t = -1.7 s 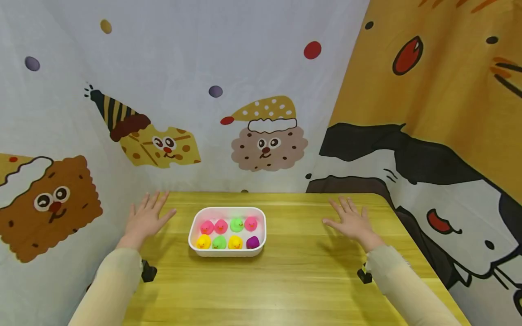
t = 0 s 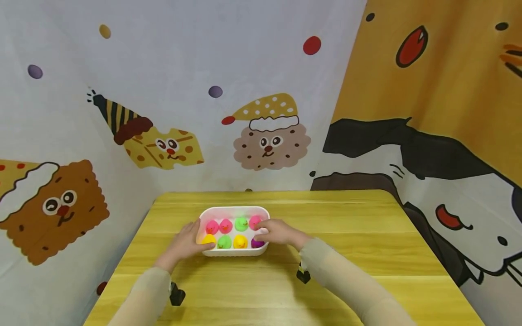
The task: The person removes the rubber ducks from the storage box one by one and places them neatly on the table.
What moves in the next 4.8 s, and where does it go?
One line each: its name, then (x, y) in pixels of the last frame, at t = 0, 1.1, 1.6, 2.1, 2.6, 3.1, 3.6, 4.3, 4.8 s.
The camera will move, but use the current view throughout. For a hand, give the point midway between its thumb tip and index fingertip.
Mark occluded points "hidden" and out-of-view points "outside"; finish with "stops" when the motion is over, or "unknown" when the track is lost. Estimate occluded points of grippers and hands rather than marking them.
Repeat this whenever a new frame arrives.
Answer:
purple rubber duck: (257, 243) (256, 242) (256, 242) (254, 239) (257, 234) (258, 230) (263, 225) (269, 216) (277, 212)
right hand: (255, 235) (256, 245) (256, 246) (254, 241) (257, 235) (258, 231) (263, 226) (270, 217) (278, 213)

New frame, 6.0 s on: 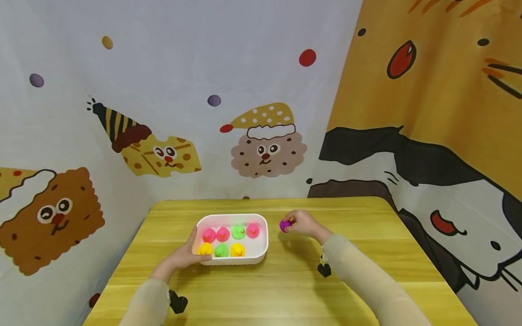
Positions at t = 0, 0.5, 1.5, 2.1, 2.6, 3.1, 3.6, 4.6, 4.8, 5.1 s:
right hand: (286, 228) (286, 231) (283, 233) (283, 233) (285, 219) (263, 222) (240, 233) (234, 247) (234, 249) (235, 252)

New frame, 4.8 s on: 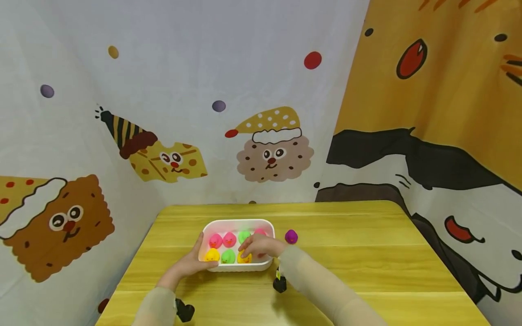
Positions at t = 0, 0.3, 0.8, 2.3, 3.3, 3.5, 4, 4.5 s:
yellow rubber duck: (245, 258) (245, 258) (245, 258) (249, 245) (269, 234) (274, 233) (285, 230) (295, 230)
right hand: (241, 255) (242, 258) (243, 260) (248, 244) (269, 232) (274, 230) (285, 228) (296, 228)

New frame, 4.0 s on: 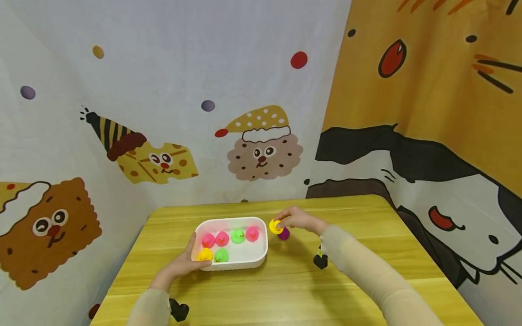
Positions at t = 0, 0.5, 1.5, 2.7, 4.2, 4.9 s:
yellow rubber duck: (277, 226) (286, 227) (300, 231) stops
right hand: (277, 225) (287, 224) (301, 229) (299, 233) (266, 224) (252, 233)

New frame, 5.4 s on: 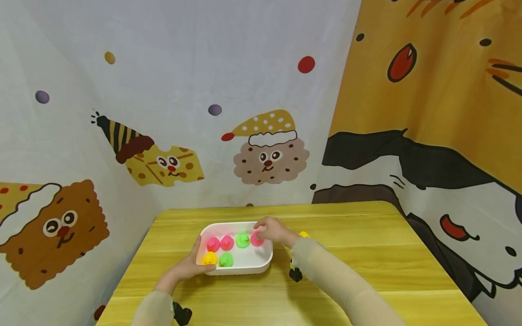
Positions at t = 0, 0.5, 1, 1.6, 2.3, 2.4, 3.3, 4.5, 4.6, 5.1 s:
pink rubber duck: (257, 239) (257, 239) (256, 239) (257, 238) (256, 234) (256, 233) (263, 227) (289, 221) (292, 220) (304, 221)
right hand: (256, 235) (255, 237) (256, 238) (258, 239) (256, 234) (256, 233) (264, 228) (292, 221) (295, 220) (307, 220)

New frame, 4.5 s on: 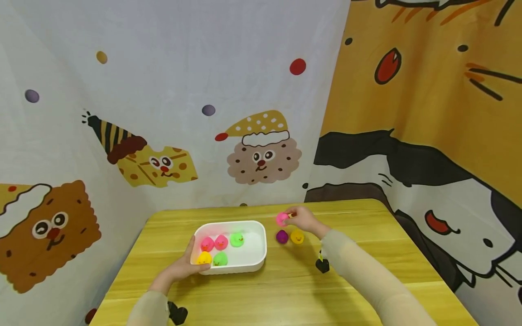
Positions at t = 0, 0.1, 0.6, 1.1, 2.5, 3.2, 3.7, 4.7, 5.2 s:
pink rubber duck: (282, 219) (285, 218) (297, 219) (307, 223) (312, 235) stops
right hand: (285, 219) (288, 218) (300, 218) (309, 223) (314, 236) (315, 237) (310, 224) (246, 230) (240, 230)

